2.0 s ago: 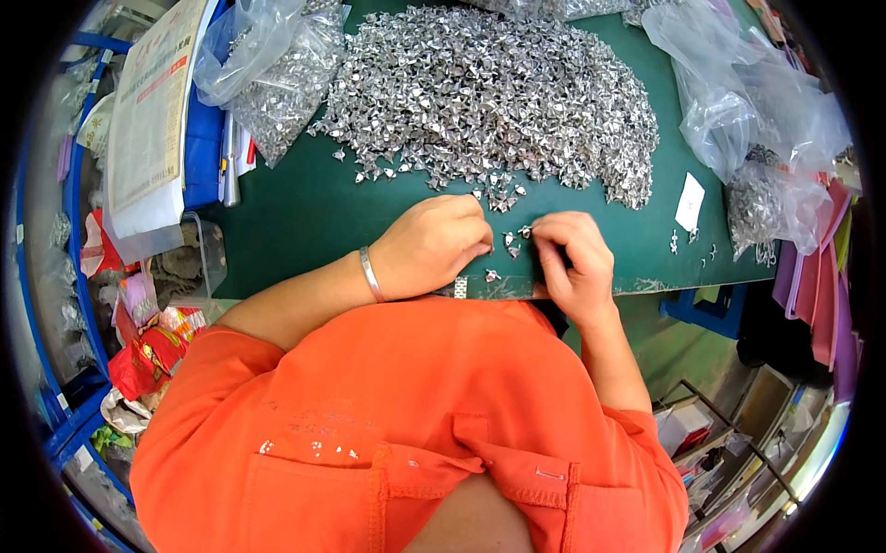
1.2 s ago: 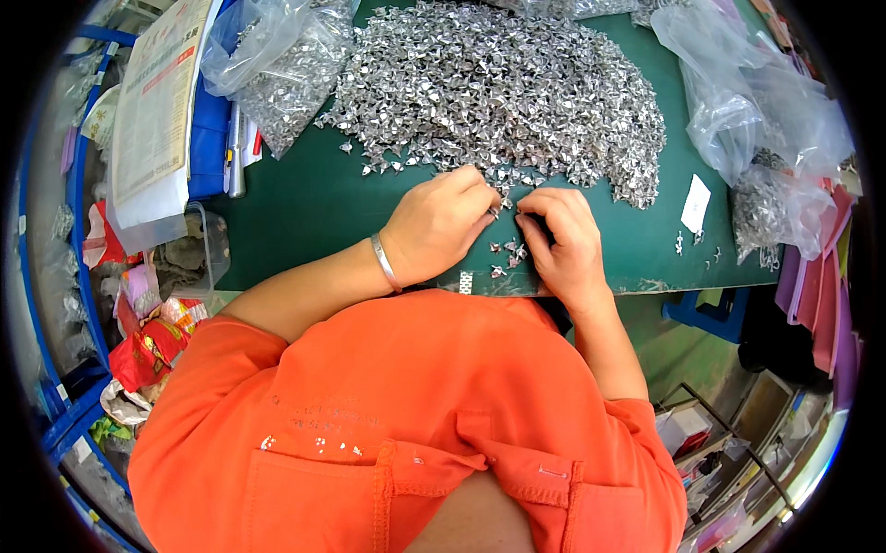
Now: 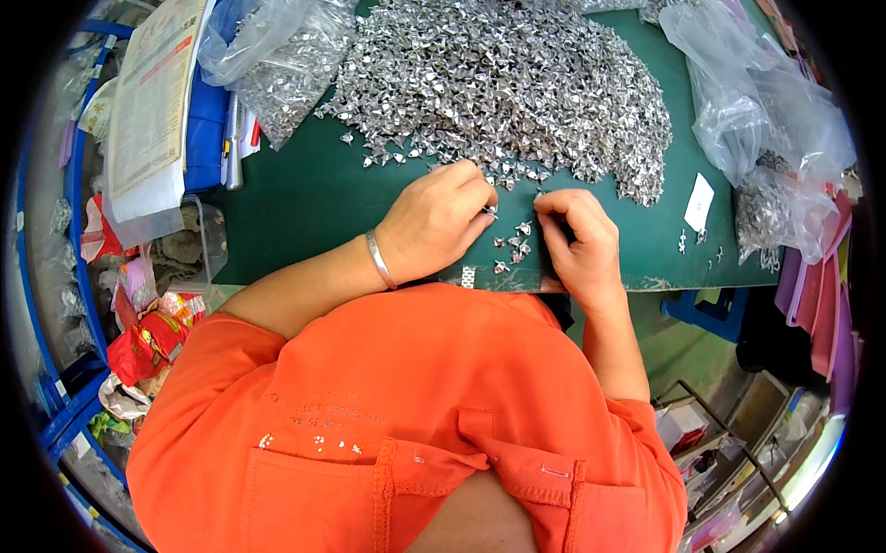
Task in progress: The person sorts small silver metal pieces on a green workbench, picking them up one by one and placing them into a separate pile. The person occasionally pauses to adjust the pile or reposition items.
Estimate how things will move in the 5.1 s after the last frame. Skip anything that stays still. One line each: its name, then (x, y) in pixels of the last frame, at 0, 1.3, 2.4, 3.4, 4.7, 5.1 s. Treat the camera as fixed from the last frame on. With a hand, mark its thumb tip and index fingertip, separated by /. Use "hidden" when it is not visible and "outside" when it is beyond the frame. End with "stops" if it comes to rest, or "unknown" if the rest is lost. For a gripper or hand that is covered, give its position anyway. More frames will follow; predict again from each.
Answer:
small silver metal piece: (491, 210) (487, 199) (479, 186) stops
left hand: (484, 215)/(489, 204) (481, 204)/(488, 192) (473, 191)/(481, 179) stops
right hand: (545, 212)/(545, 203) (541, 202)/(546, 201) (591, 189)/(586, 177) (525, 212)/(530, 205) (563, 200)/(566, 195) (558, 203)/(564, 196)

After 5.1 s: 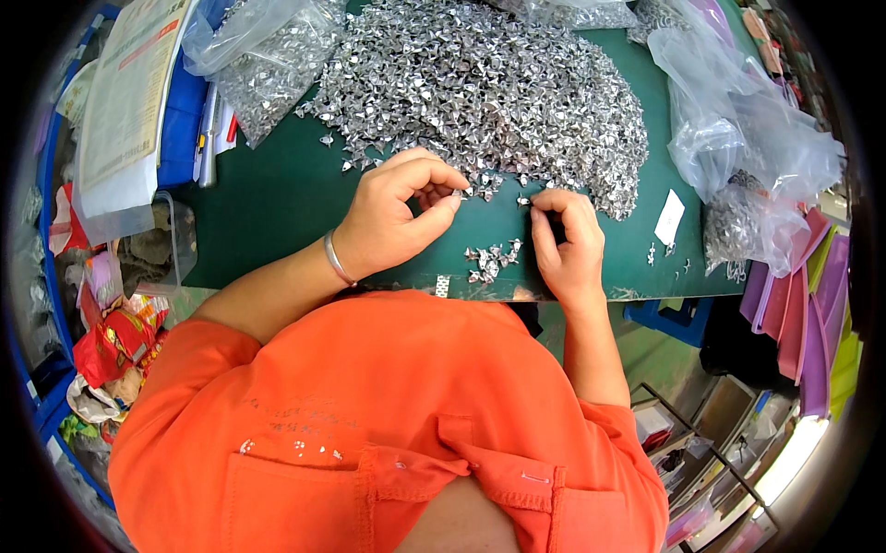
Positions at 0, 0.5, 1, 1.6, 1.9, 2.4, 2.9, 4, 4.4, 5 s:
small silver metal piece: (458, 194) (459, 193) (457, 192) (454, 191) (454, 191) (453, 189) (452, 186) (447, 180) stops
right hand: (533, 214)/(540, 208) (524, 223)/(509, 207) (535, 200)/(535, 189) (537, 223)/(531, 219) (512, 212)/(514, 208) (530, 218)/(532, 213) (535, 224)/(534, 217) (507, 210)/(503, 203) (509, 218)/(510, 217) (481, 204)/(484, 193)

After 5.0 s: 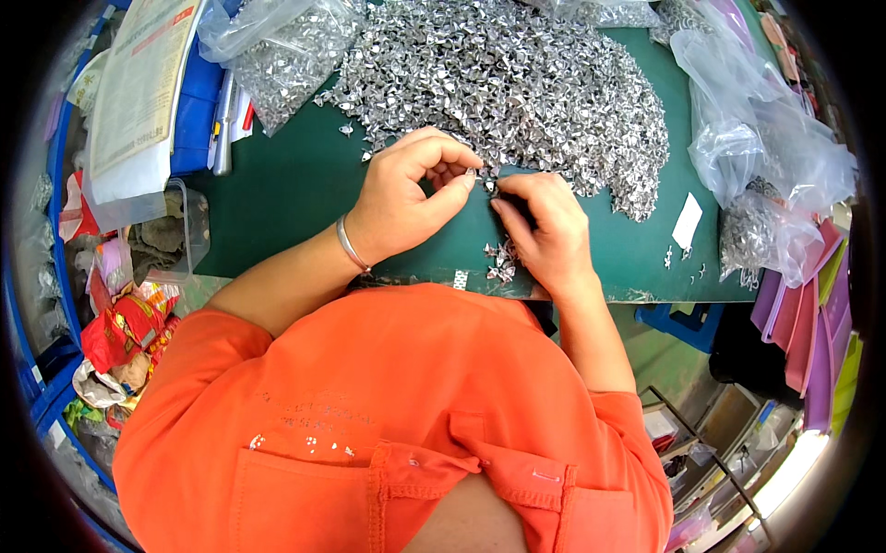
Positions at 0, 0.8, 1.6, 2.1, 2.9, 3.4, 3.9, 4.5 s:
small silver metal piece: (471, 171) (471, 170) (470, 170) (469, 170) (423, 137) (432, 128) (410, 106) (392, 101)
left hand: (464, 179)/(472, 166) (463, 175)/(473, 163) (460, 178)/(471, 165) (459, 177)/(469, 164) (420, 146)/(421, 130) (430, 136)/(430, 127) (409, 119)/(405, 103) (394, 111)/(389, 96)
right hand: (501, 200)/(505, 190) (519, 231)/(516, 221) (530, 208)/(531, 201) (543, 219)/(541, 212) (485, 130)/(472, 100) (525, 59)/(529, 21) (460, 160)/(439, 144) (500, 57)/(500, 25)

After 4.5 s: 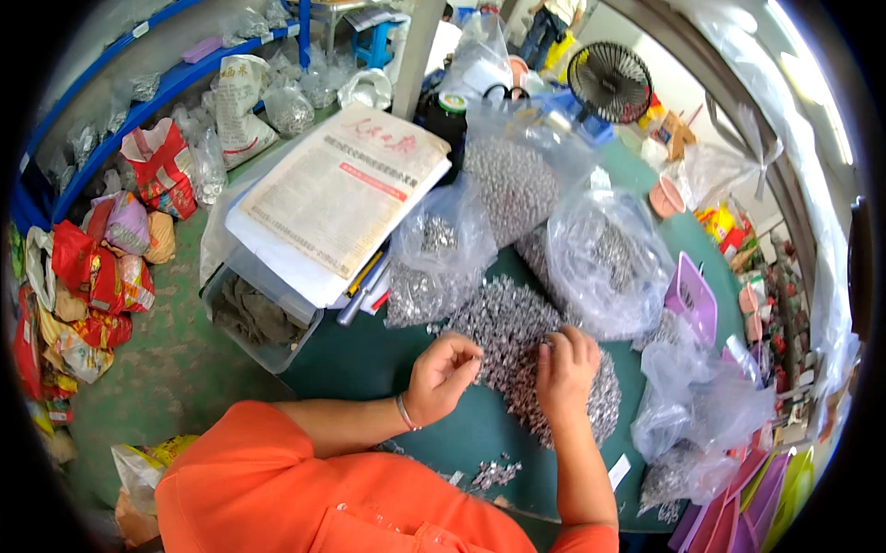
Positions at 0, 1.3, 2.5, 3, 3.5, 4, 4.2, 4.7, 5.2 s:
small silver metal piece: (478, 358) (484, 408) stops
left hand: (475, 364)/(478, 355) (480, 409)/(488, 403) stops
right hand: (538, 351)/(548, 332) (507, 460)/(511, 457) (514, 468)/(523, 464) (507, 455)/(512, 453) (509, 465)/(518, 461) (512, 468)/(510, 466) (524, 462)/(529, 457) (518, 473)/(517, 470) (511, 472)/(514, 465)

